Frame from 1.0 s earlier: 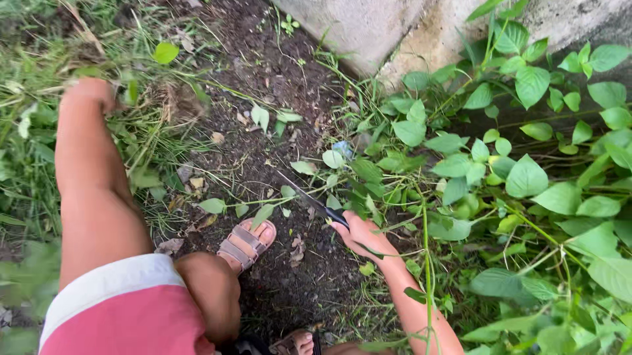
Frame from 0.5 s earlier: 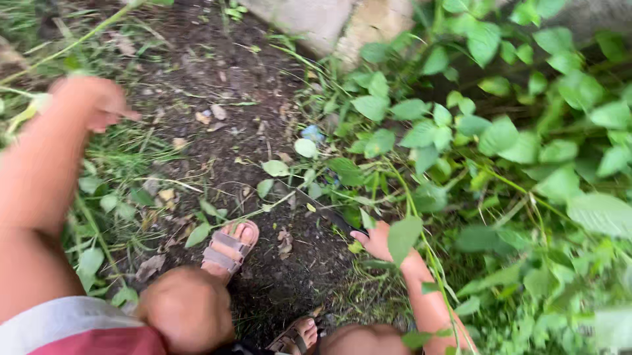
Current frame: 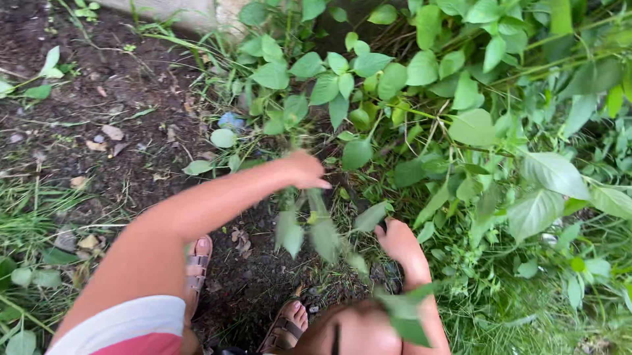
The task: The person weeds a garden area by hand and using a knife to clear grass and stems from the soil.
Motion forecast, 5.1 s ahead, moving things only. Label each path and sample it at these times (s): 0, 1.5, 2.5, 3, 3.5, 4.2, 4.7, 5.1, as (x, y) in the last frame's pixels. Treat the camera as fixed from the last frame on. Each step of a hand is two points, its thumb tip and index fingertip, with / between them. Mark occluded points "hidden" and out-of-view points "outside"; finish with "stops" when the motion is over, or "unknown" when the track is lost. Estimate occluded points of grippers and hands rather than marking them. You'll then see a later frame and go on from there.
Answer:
black-handled knife: (369, 216) (361, 187) (363, 194) (365, 192) (349, 200) (357, 192) (286, 159) (243, 134)
long leafy weed stem with root: hidden (261, 99) (244, 177) (261, 179) (254, 181) (213, 170) (1, 62) outside
left hand: (329, 189)/(310, 179) (275, 128)/(276, 127) (285, 187)/(275, 183) (311, 173)/(300, 173) (300, 182)/(289, 181) (256, 177)/(248, 179) outside outside
right hand: (376, 227)/(385, 227) (363, 199)/(365, 185) (367, 206)/(374, 207) (363, 217)/(371, 194) (342, 221)/(349, 202) (361, 217)/(365, 196) (310, 176)/(296, 156) (266, 149)/(254, 127)

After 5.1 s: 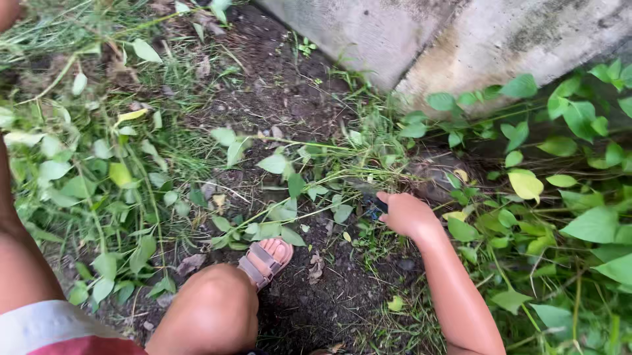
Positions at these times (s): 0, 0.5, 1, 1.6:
black-handled knife: (368, 196) (410, 250) (419, 238) (392, 225)
bunch of grass and leafy stalks: (331, 166) (331, 166) (330, 153) (344, 143)
left hand: (92, 64)/(74, 65) (380, 171)/(394, 135) (363, 170)/(363, 164) (365, 171)/(367, 169)
right hand: (383, 220)/(380, 194) (414, 277)/(420, 250) (413, 273)/(428, 256) (389, 251)/(400, 237)

